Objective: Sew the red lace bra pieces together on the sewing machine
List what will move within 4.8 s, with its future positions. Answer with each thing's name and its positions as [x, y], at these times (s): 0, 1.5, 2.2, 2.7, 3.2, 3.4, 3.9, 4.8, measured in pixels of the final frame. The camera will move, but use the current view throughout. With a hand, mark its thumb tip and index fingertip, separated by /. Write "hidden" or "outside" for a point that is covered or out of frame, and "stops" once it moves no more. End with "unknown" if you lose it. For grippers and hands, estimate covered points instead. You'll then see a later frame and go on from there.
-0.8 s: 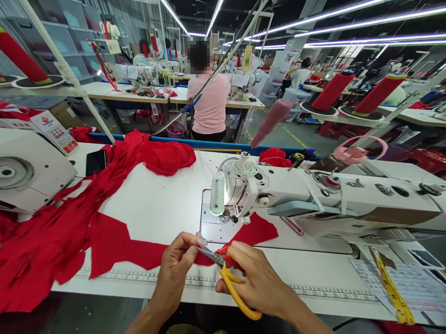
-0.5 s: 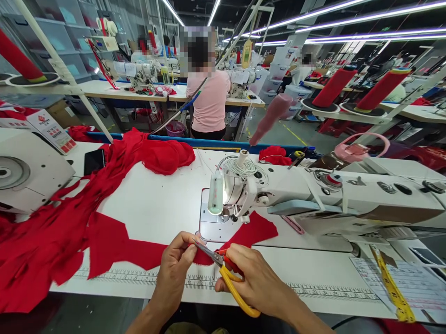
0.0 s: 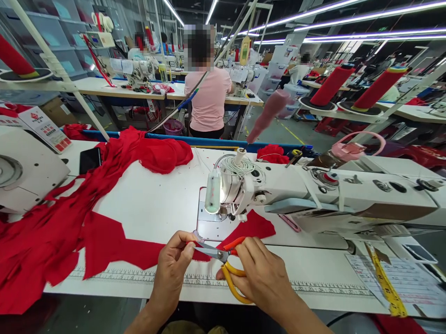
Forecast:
scissors with yellow and red handles: [227, 261] [286, 262] [338, 260] stops
long red fabric bra piece: [198, 254] [191, 250] [197, 242] [193, 238] [199, 239] [197, 240] [164, 219] [134, 201]
left hand: [194, 239]/[195, 245] [180, 239]/[182, 243] [189, 231]/[191, 235] [174, 232]/[179, 221] [188, 252]/[198, 244] [206, 263]/[210, 247] [149, 214]/[157, 216] [162, 154]/[157, 150]
right hand: [222, 262]/[239, 260] [273, 260]/[286, 260] [209, 258]/[208, 239] [272, 230]/[257, 220] [269, 254]/[250, 239] [250, 247]/[240, 238] [193, 248]/[181, 245] [196, 238]/[186, 241]

